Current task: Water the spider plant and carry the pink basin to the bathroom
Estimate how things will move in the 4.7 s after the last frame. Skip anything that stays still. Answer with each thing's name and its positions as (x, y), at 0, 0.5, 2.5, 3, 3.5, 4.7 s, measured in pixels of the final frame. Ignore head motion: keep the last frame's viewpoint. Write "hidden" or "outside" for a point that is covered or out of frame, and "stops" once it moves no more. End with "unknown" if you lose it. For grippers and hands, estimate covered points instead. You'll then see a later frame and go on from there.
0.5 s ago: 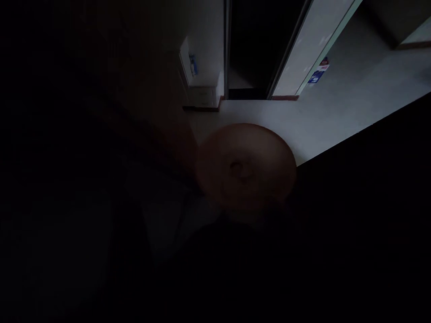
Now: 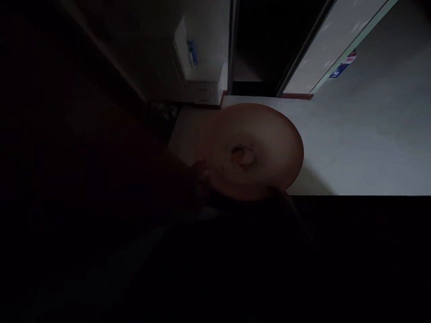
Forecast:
pink plastic basin: (258, 152) (240, 116) hidden (272, 96) (272, 88) (281, 69)

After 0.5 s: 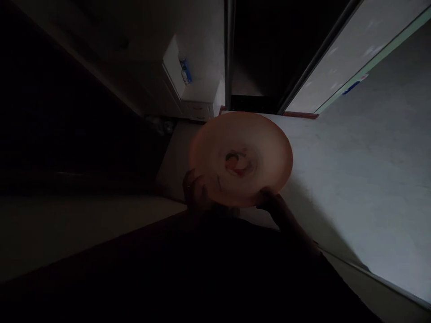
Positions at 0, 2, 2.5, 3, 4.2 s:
pink plastic basin: (240, 159) hidden (276, 123) (276, 116) (287, 98)

